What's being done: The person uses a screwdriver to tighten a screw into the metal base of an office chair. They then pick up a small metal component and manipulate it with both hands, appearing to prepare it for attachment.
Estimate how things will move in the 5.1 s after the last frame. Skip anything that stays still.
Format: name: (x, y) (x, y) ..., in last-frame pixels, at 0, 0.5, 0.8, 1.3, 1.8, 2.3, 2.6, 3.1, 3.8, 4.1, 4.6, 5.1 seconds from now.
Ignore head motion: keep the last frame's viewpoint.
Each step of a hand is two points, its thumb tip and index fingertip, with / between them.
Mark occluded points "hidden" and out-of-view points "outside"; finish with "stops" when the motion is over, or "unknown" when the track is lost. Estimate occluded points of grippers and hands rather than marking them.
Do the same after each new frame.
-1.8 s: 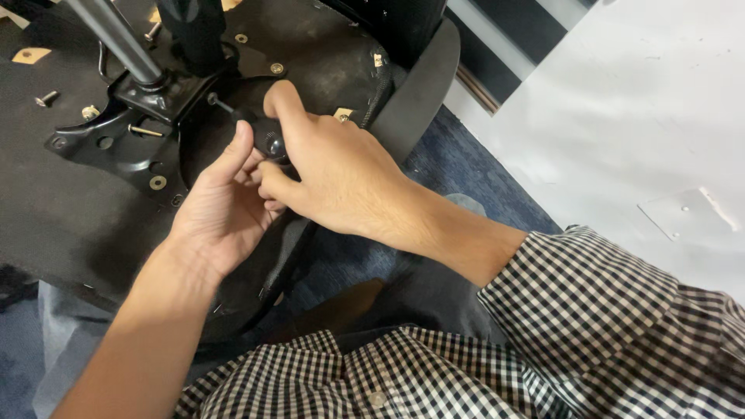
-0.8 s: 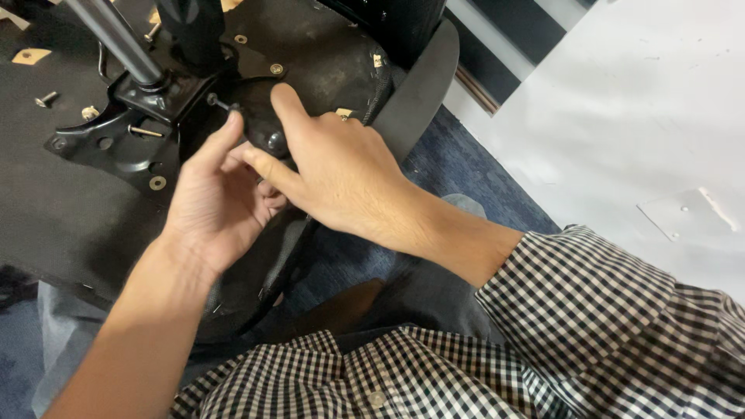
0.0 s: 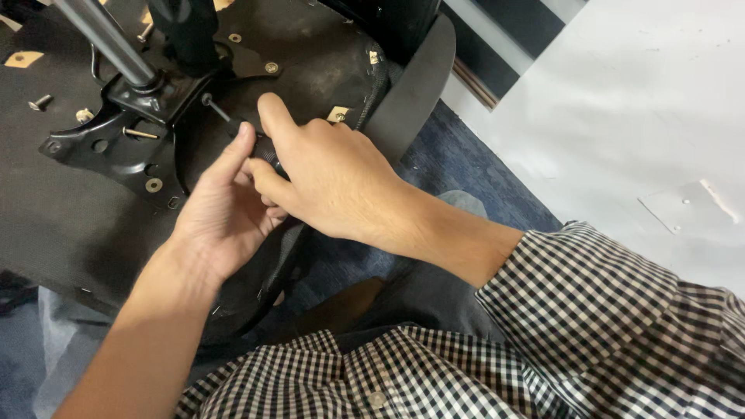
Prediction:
black-handled screwdriver: (255, 140) (254, 131) (255, 138) (253, 133) (251, 130) (249, 128) (250, 133) (251, 124) (252, 130) (256, 132) (252, 137) (257, 129)
left hand: (242, 122)/(249, 180) (234, 128)/(245, 167) (241, 125)/(260, 161) (236, 125)/(263, 157) (230, 121)/(251, 168) (224, 133)/(251, 155) (229, 119)/(256, 160) (228, 126)/(244, 163) (236, 120)/(259, 158) (241, 126)/(245, 164) (253, 130)/(266, 167) (246, 132)/(268, 162)
right hand: (254, 163)/(277, 126) (258, 162)/(287, 127) (255, 170)/(265, 105) (255, 166)/(273, 123) (257, 166)/(279, 129) (251, 169)/(288, 131) (243, 164)/(272, 125) (257, 153)/(289, 119) (259, 162)/(274, 116) (254, 160)/(288, 129) (259, 178)/(284, 139) (266, 166)/(283, 121)

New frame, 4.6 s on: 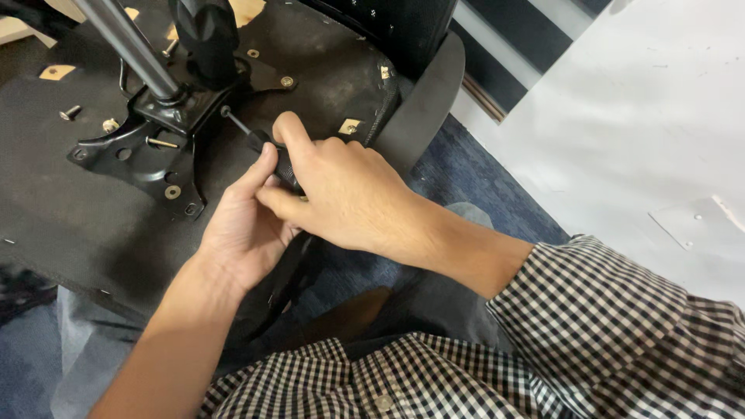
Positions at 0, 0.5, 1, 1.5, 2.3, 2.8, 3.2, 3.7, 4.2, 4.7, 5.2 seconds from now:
left hand: (267, 143)/(278, 178) (260, 145)/(280, 173) (245, 138)/(254, 176) (254, 137)/(263, 176) (268, 134)/(281, 171) (258, 146)/(285, 162) (271, 133)/(274, 183) (264, 147)/(291, 168) (270, 138)/(285, 170) (257, 131)/(284, 168) (250, 133)/(261, 186)
right hand: (272, 189)/(297, 151) (280, 177)/(296, 134) (270, 176)/(303, 146) (266, 175)/(301, 151) (275, 165)/(312, 162) (277, 191)/(305, 156) (271, 177)/(319, 151) (277, 192)/(296, 134) (286, 178)/(295, 134) (269, 185)/(296, 145) (271, 178)/(298, 142)

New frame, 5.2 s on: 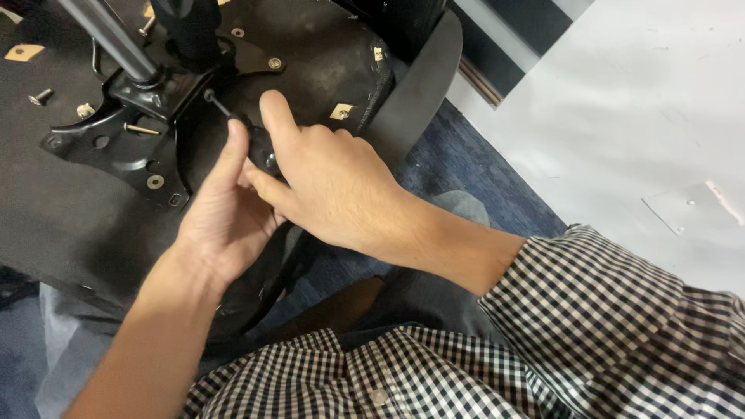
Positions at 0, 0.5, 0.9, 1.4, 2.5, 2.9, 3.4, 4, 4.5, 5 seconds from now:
left hand: (231, 120)/(245, 176) (230, 141)/(267, 162) (233, 134)/(258, 178) (236, 133)/(249, 163) (234, 123)/(243, 176) (237, 141)/(265, 160) (226, 117)/(240, 161) (233, 136)/(259, 152) (233, 130)/(266, 150) (226, 134)/(255, 164)
right hand: (253, 168)/(282, 129) (250, 171)/(294, 147) (260, 167)/(289, 128) (257, 160)/(290, 132) (260, 172)/(272, 124) (248, 180)/(263, 127) (252, 167)/(281, 131) (259, 181)/(267, 120) (248, 168)/(265, 122) (252, 178)/(300, 170)

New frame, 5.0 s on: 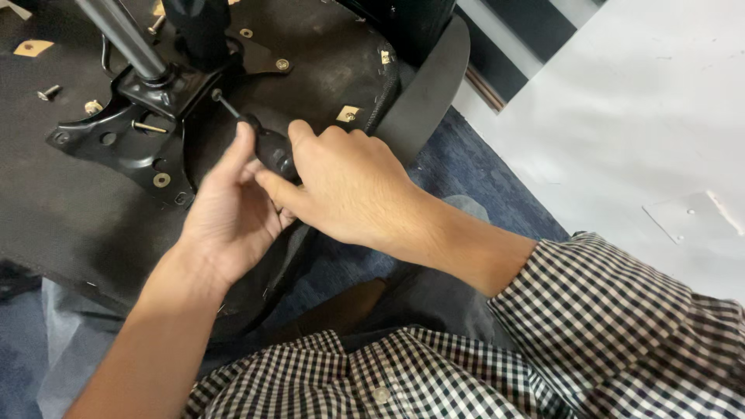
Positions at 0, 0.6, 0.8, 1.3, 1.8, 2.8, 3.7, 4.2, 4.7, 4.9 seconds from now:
dark round-headed screw: (216, 94) (200, 99) (196, 94) (215, 97) (214, 98) (219, 99) (210, 93) (207, 95) (214, 98) (214, 99)
left hand: (239, 130)/(267, 161) (249, 131)/(255, 169) (256, 142)/(270, 165) (244, 136)/(263, 167) (254, 144)/(264, 166) (251, 133)/(267, 152) (260, 131)/(276, 162) (242, 122)/(265, 157) (259, 122)/(270, 156) (259, 127)/(260, 178)
right hand: (265, 175)/(311, 168) (259, 173)/(311, 169) (269, 188)/(314, 174) (272, 167)/(300, 137) (274, 171)/(297, 139) (265, 174)/(286, 122) (265, 180)/(283, 137) (264, 162)/(304, 141) (271, 163)/(310, 140) (270, 180)/(299, 141)

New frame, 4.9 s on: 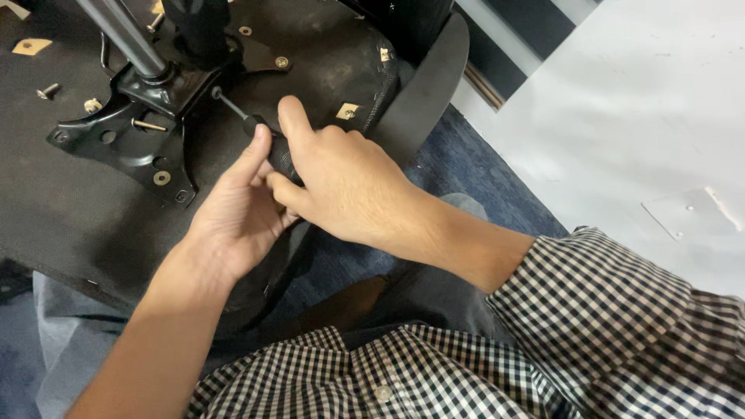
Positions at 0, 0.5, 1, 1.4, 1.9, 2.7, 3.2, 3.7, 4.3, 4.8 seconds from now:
black-handled screwdriver: (268, 136) (268, 134) (274, 125) (269, 124) (267, 131) (281, 127) (278, 126) (277, 122) (274, 128) (292, 118)
black office chair: (187, 127) (187, 127) (187, 127) (187, 127) (187, 127) (187, 127) (186, 127) (201, 123) (220, 110) (212, 121)
dark round-headed screw: (216, 92) (223, 89) (220, 92) (217, 94) (213, 93) (196, 96) stops
left hand: (259, 123)/(260, 175) (258, 123)/(276, 146) (267, 131)/(284, 157) (263, 127)/(283, 153) (255, 124)/(283, 141) (169, 164)/(158, 144) (197, 177)/(190, 151) (235, 177)/(228, 140) (252, 161)/(215, 109) (273, 186)/(227, 131)
right hand: (270, 176)/(299, 137) (279, 160)/(302, 147) (280, 148)/(310, 139) (275, 137)/(299, 125) (267, 179)/(305, 146) (291, 150)/(301, 107) (283, 147)/(296, 112) (284, 133)/(296, 102) (276, 135)/(283, 102) (285, 102)/(304, 90)

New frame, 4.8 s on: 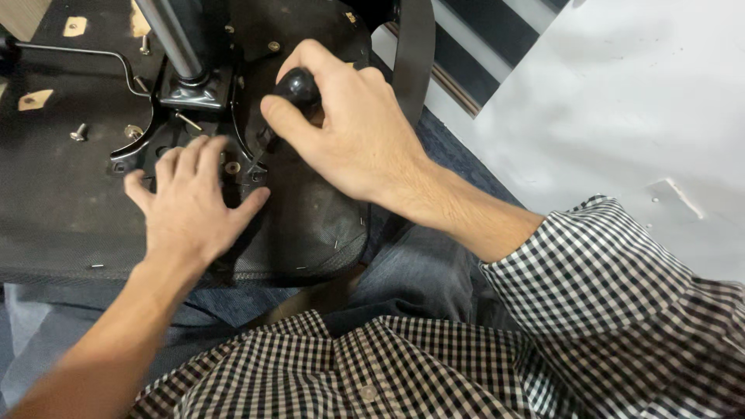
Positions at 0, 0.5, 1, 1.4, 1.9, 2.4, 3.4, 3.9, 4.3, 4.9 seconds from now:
black-handled screwdriver: (279, 119) (280, 109) (272, 107) (275, 115) (285, 127) (280, 142) (284, 164) (274, 152) (291, 122) (296, 128)
black office chair: (196, 126) (192, 139) (169, 136) (170, 137) (156, 126) stops
left hand: (258, 192)/(210, 137) (230, 195)/(206, 156) (241, 226)/(206, 176) (292, 282)/(250, 172) (244, 268)/(222, 179) (216, 219)/(222, 198) (287, 185)/(265, 157) (279, 179)/(267, 141) (262, 195)/(255, 177) (270, 191)/(265, 188)
right hand: (272, 103)/(290, 92) (272, 90)/(291, 79) (275, 84)/(297, 72) (277, 89)/(295, 81) (284, 105)/(307, 99) (268, 124)/(290, 106) (274, 199)/(276, 138) (271, 175)/(255, 108) (293, 116)/(304, 84) (294, 118)/(308, 88)

